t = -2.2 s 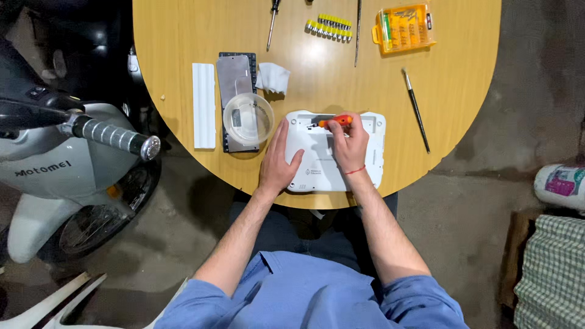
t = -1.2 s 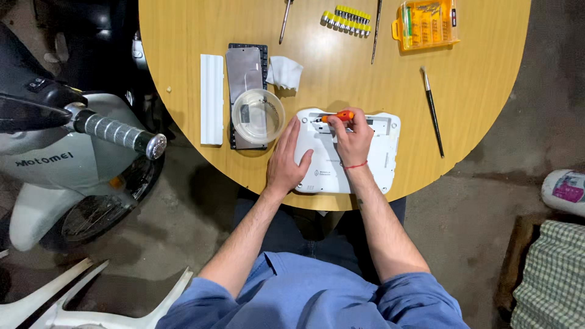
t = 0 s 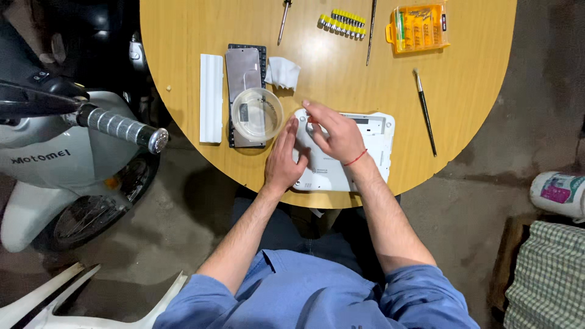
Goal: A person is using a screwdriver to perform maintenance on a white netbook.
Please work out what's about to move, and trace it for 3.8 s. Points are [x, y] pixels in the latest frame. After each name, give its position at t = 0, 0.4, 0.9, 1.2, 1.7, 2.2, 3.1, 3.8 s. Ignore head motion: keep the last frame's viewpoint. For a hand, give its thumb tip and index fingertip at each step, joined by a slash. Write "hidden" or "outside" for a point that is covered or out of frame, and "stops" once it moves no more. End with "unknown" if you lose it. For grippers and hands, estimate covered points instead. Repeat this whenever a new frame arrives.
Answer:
right hand: [313, 120]/[301, 105] [310, 118]/[301, 104] [310, 120]/[307, 105] [325, 113]/[312, 97] [314, 124]/[306, 104] [303, 122]/[299, 111] [313, 116]/[307, 110] [307, 123]/[303, 116]

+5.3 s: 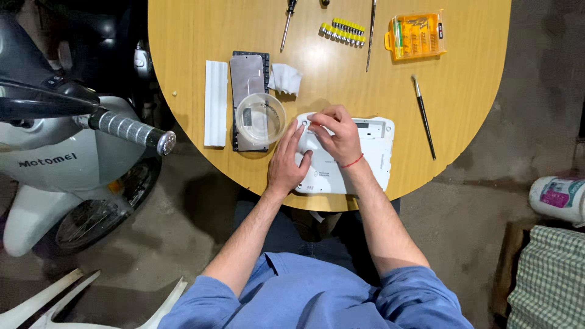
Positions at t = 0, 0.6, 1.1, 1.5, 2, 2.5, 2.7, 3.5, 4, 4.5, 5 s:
red-orange screwdriver: [315, 123] [314, 122] [313, 121] [317, 119] [316, 121] [319, 121] [321, 124] [335, 121] [334, 122] [359, 126] [366, 139]
left hand: [311, 151]/[304, 126] [311, 152]/[304, 126] [311, 151]/[304, 126] [311, 151]/[305, 126] [310, 151]/[305, 126] [311, 151]/[306, 127] [310, 150]/[305, 126] [311, 151]/[305, 126] [311, 151]/[305, 127] [311, 151]/[311, 129] [343, 147]/[340, 128]
right hand: [310, 123]/[310, 117] [310, 124]/[306, 120] [316, 120]/[306, 114] [329, 116]/[311, 106] [309, 124]/[308, 114] [309, 120]/[315, 112] [306, 123]/[312, 118] [329, 115]/[335, 114] [329, 116]/[334, 115] [372, 118]/[369, 121] [386, 130]/[378, 132]

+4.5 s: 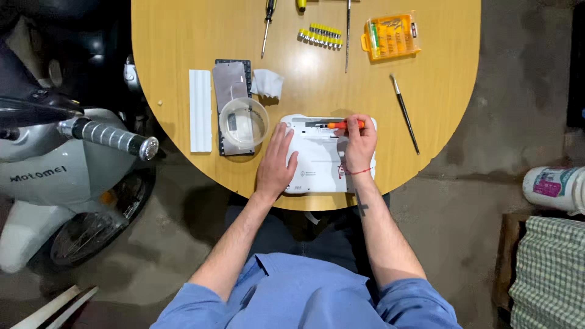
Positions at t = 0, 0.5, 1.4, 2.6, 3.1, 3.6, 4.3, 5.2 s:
red-orange screwdriver: [340, 125] [348, 137] [346, 137] [351, 142] [354, 146] [332, 146] [338, 148] [342, 150]
clear plastic cup: [244, 123] [244, 123] [244, 123] [273, 117] [238, 111] stops
left hand: [296, 151]/[294, 130] [325, 145]/[321, 128] [279, 130]/[277, 130] [282, 144]/[283, 142] [252, 135]/[253, 131] [297, 157]/[284, 132] [291, 151]/[283, 131] [297, 150]/[288, 127]
right hand: [352, 116]/[349, 119] [367, 127]/[359, 130] [364, 134]/[358, 134] [356, 151]/[361, 140] [358, 153]/[359, 138] [341, 149]/[335, 144] [340, 150]/[341, 138] [384, 133]/[382, 126]

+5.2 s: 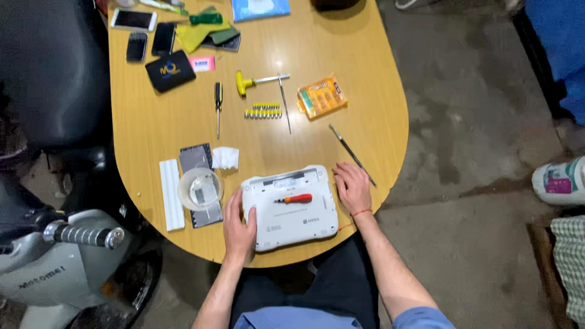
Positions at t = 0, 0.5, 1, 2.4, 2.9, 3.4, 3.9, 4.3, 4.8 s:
orange screwdriver bit case: [322, 98] [322, 98] [323, 100] [307, 136] [308, 134] [309, 133] [298, 132] [251, 182] [254, 216]
left hand: [254, 209]/[242, 191] [312, 149]/[312, 129] [325, 140]/[317, 116] [313, 161]/[292, 129] [315, 158]/[291, 125] [312, 155]/[294, 121] [303, 159]/[278, 120] [264, 206]/[223, 173] [266, 240]/[227, 213]
right hand: [335, 175]/[332, 169] [335, 177]/[333, 171] [335, 177]/[334, 171] [346, 172]/[347, 158] [335, 177]/[334, 166] [336, 177]/[334, 169] [335, 176]/[334, 168] [335, 175]/[331, 169] [297, 198]/[294, 194]

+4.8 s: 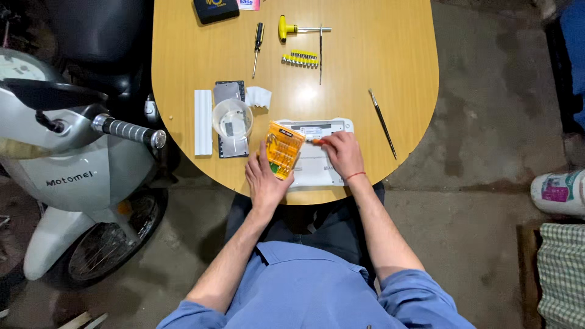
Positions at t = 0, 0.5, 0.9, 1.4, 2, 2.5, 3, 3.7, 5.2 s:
red-orange screwdriver: [319, 142] [320, 125] [321, 126] [332, 126] stops
orange screwdriver bit case: [282, 151] [296, 152] [302, 156] [305, 155] [303, 148] [304, 147] [304, 146] [304, 146] [310, 147]
left hand: [291, 175]/[260, 140] [312, 178]/[278, 143] [309, 182]/[285, 146] [305, 181]/[300, 167] [311, 178]/[292, 135] [310, 175]/[296, 129] [314, 172]/[297, 130] stops
right hand: [323, 144]/[321, 140] [324, 131]/[325, 126] [323, 131]/[326, 124] [324, 164]/[328, 154] [313, 169]/[321, 151] [313, 169]/[322, 150] [311, 170]/[321, 148] [313, 168]/[322, 146] [332, 151]/[310, 142]

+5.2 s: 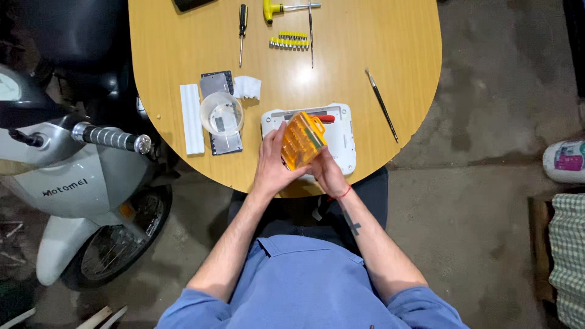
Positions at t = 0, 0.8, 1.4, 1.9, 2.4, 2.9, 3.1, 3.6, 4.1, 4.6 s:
left hand: [309, 168]/[283, 121] [297, 172]/[294, 121] [328, 141]/[297, 113] [319, 137]/[296, 113] [322, 134]/[297, 110] [307, 162]/[291, 113] [308, 163]/[295, 119] [306, 164]/[291, 110] [328, 160]/[324, 115] [329, 159]/[322, 115]
right hand: [326, 143]/[303, 134] [318, 154]/[306, 135] [325, 137]/[305, 130] [327, 136]/[311, 133] [325, 135]/[312, 136] [336, 128]/[319, 131] [335, 128]/[318, 131] [334, 129]/[316, 131] [327, 133]/[317, 132] [327, 132]/[318, 131]

